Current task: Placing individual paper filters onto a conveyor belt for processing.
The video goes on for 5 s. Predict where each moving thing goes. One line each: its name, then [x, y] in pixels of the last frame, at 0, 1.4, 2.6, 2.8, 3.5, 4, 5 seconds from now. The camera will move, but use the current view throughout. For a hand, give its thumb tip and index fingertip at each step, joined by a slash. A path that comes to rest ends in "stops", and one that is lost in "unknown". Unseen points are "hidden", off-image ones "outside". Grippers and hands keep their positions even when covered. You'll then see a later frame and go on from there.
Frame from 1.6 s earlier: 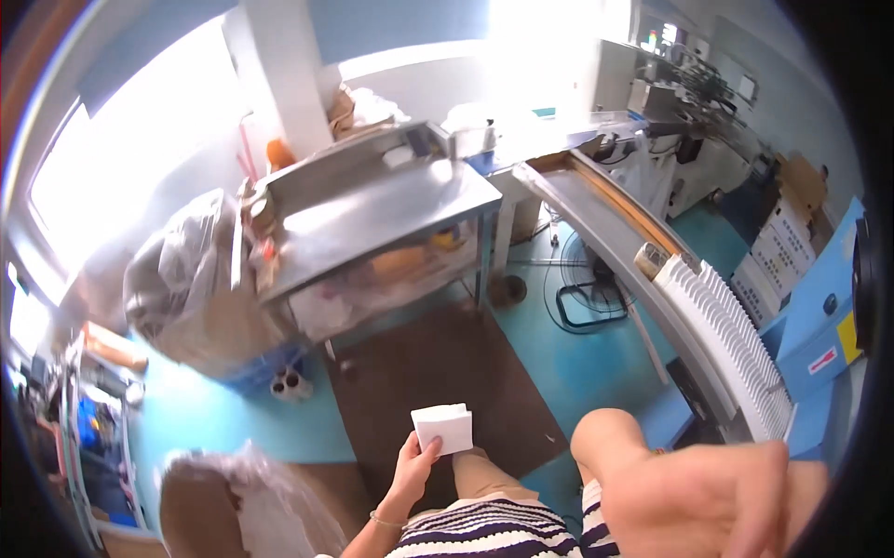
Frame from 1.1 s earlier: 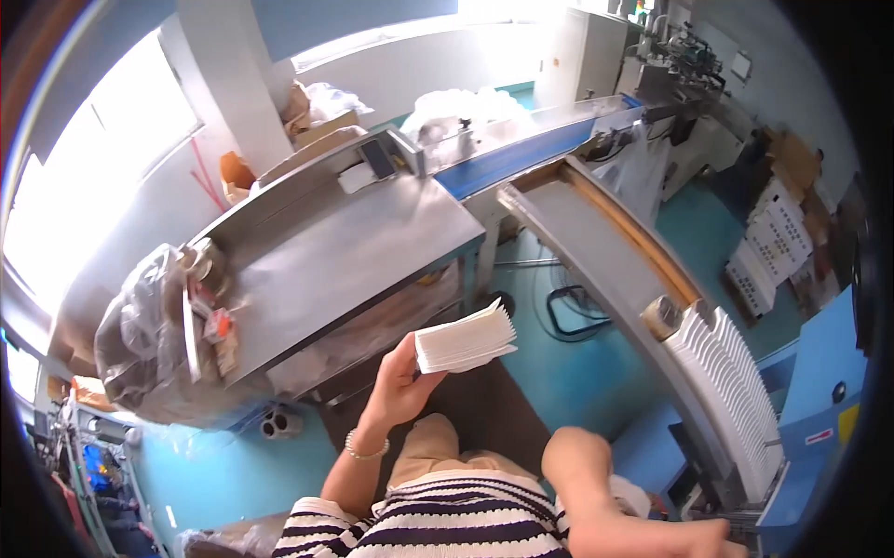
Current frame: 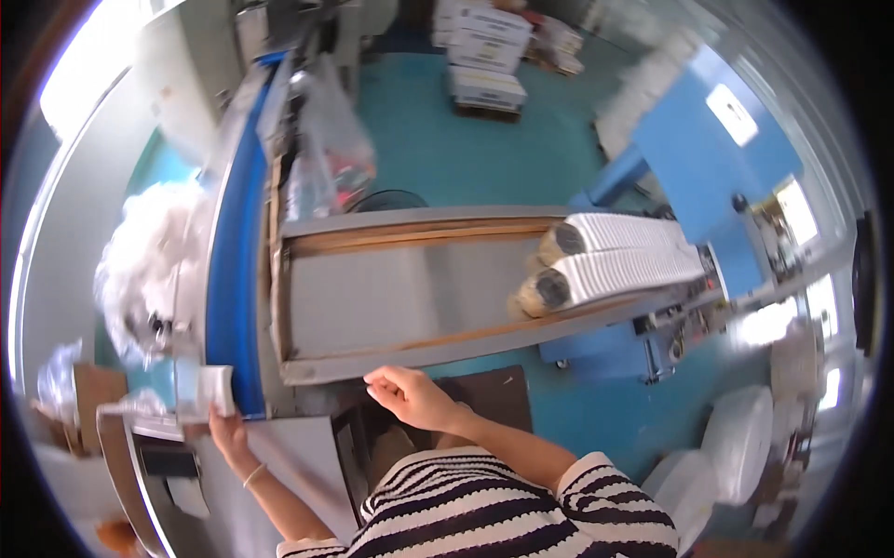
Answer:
long row of white paper filters: [622, 272] [596, 284] [276, 427] [302, 527] [261, 541] [268, 542] [294, 544]
tape-wrapped cylindrical weight: [543, 292] [543, 292] [543, 292] [543, 292] [543, 292] [533, 253] [657, 276]
left hand: [207, 402]/[212, 394] [546, 295]/[527, 293] [257, 514]/[240, 503] outside [341, 555]/[342, 551] [328, 489]/[297, 488] [392, 510]/[341, 513]
right hand: [372, 391]/[373, 382] [669, 278]/[673, 278] [342, 362]/[328, 313] [278, 469]/[254, 439] [282, 392]/[276, 387] [510, 277]/[531, 238] [598, 299]/[606, 289]

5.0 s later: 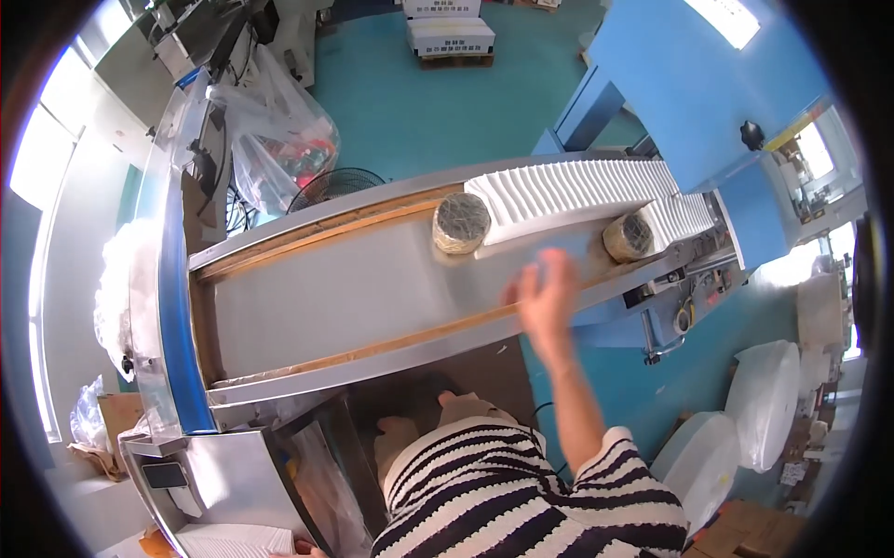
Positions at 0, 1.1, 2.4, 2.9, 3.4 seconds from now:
long row of white paper filters: [237, 540] [250, 525] [277, 515] [273, 510] [266, 513]
white paper filter bundle: hidden hidden [213, 418] [181, 380] [181, 380]
left hand: [326, 514]/[288, 513] [194, 520]/[192, 532] outside unknown
right hand: [544, 276]/[553, 262] [292, 519]/[303, 502] [221, 422]/[230, 420] [218, 433]/[229, 429] [217, 440]/[228, 435]

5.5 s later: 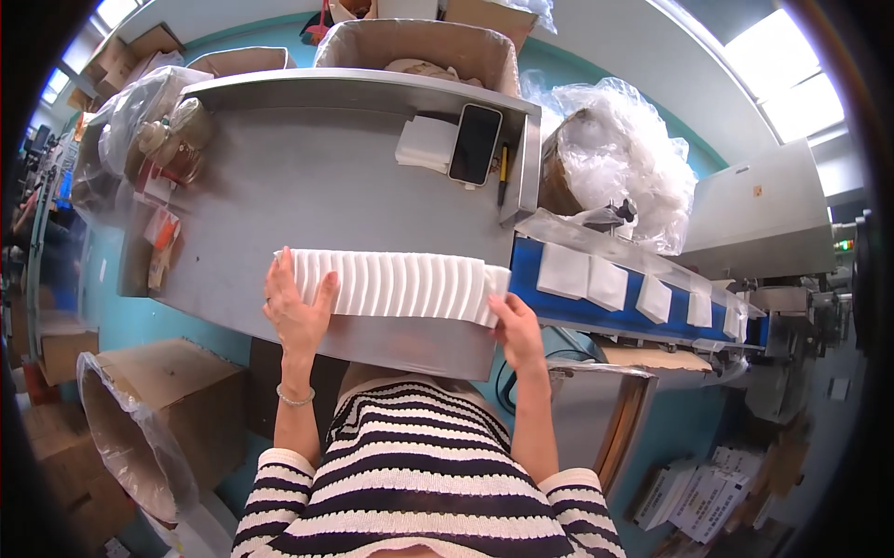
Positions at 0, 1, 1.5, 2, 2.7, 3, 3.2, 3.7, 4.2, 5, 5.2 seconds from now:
long row of white paper filters: [388, 285] [407, 283] [411, 283] [412, 283] [424, 286] [423, 287] [425, 288] [444, 289] [442, 289] [445, 283] [437, 283]
white paper filter bundle: hidden hidden hidden [511, 282] [641, 291] [641, 291] [641, 291] [641, 291] hidden hidden hidden
white paper filter bundle: hidden hidden hidden hidden hidden hidden [523, 275] [597, 279] [597, 279] hidden hidden
left hand: [334, 276]/[285, 249] [361, 281]/[317, 250] [369, 284]/[326, 251] [381, 286]/[339, 252] [397, 291]/[357, 252] [397, 291]/[358, 253] [403, 295]/[364, 255] [425, 303]/[389, 257] [431, 303]/[396, 256] [455, 312]/[420, 261] [451, 308]/[416, 259]
right hand: [496, 298]/[492, 297] [514, 286]/[508, 288] [494, 290]/[489, 292] [517, 289]/[507, 289] [492, 287]/[485, 289] [485, 293]/[478, 294] [521, 293]/[511, 294] [523, 292]/[514, 291] [515, 287]/[493, 288] [486, 291]/[485, 288] [511, 297]/[504, 296]

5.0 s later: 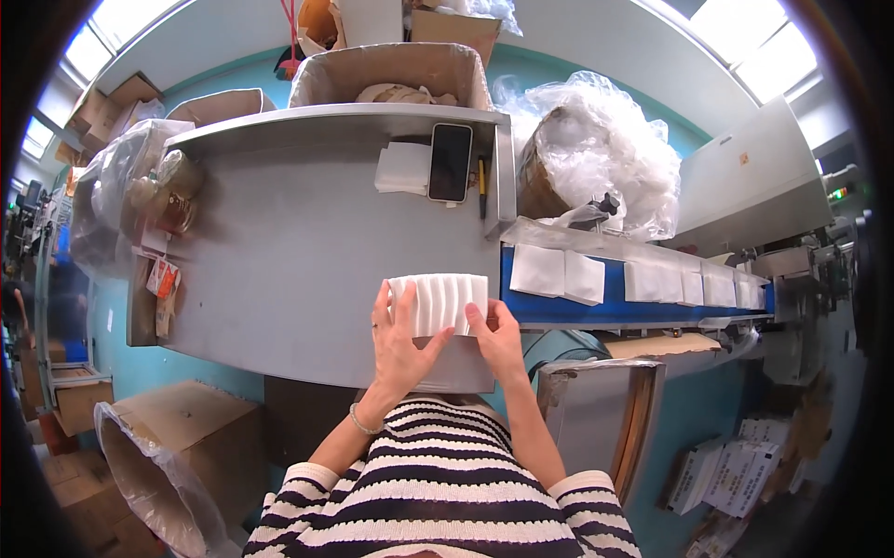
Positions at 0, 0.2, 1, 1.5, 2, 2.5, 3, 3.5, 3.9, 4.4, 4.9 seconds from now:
long row of white paper filters: [437, 303] [428, 304] [396, 299] [436, 303] [449, 302] [410, 293] [453, 307] [458, 302] [459, 281] [535, 271] [590, 327]
white paper filter bundle: hidden [498, 299] [605, 278] [605, 278] hidden hidden hidden hidden hidden hidden hidden
white paper filter bundle: hidden hidden [472, 299] [583, 276] [583, 276] [583, 276] [583, 276] hidden hidden hidden hidden
white paper filter bundle: hidden hidden hidden hidden hidden [487, 274] [638, 284] [638, 284] [638, 284] hidden hidden
white paper filter bundle: hidden hidden hidden hidden hidden hidden hidden [524, 272] [630, 276] stops
white paper filter bundle: hidden hidden hidden hidden hidden hidden hidden hidden [489, 297] [596, 279] [596, 279]
left hand: [449, 330]/[408, 285] [445, 326]/[405, 284] [415, 322]/[381, 276] [444, 324]/[404, 279] [447, 321]/[408, 277] [421, 312]/[379, 274] [453, 319]/[424, 281] [462, 319]/[438, 281] [460, 302]/[453, 268] [498, 279]/[522, 266] [564, 483]/[591, 485]
right hand: [478, 305]/[478, 302] [505, 307]/[498, 307] [480, 310]/[477, 304] [457, 305]/[461, 299] [485, 301]/[482, 302] [482, 294]/[479, 287] [464, 303]/[464, 302] [513, 298]/[499, 302] [497, 297]/[490, 293] [462, 389]/[458, 385] [578, 548]/[589, 553]

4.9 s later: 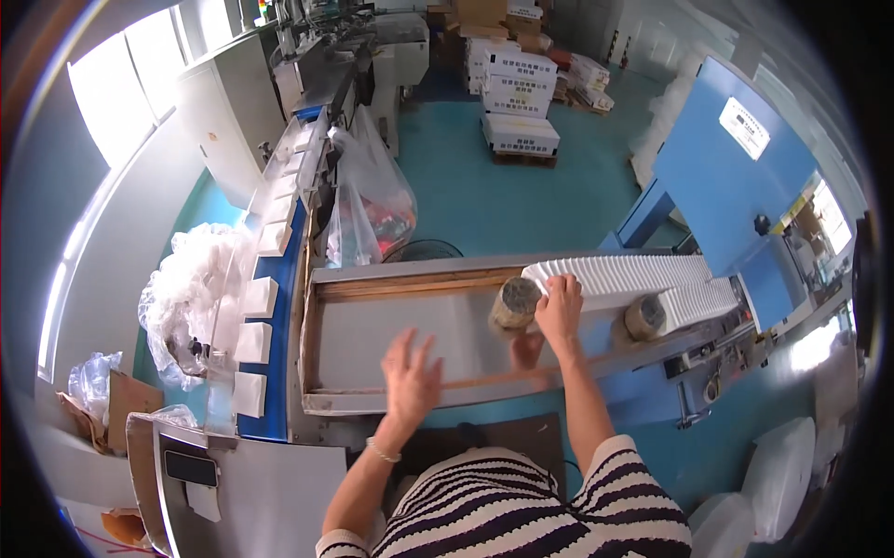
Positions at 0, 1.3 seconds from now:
small stack of white paper filters: [545, 276] [503, 374]
left hand: [436, 364]/[430, 337] [501, 378]/[491, 349]
right hand: [547, 297]/[550, 284] [518, 370]/[521, 350]

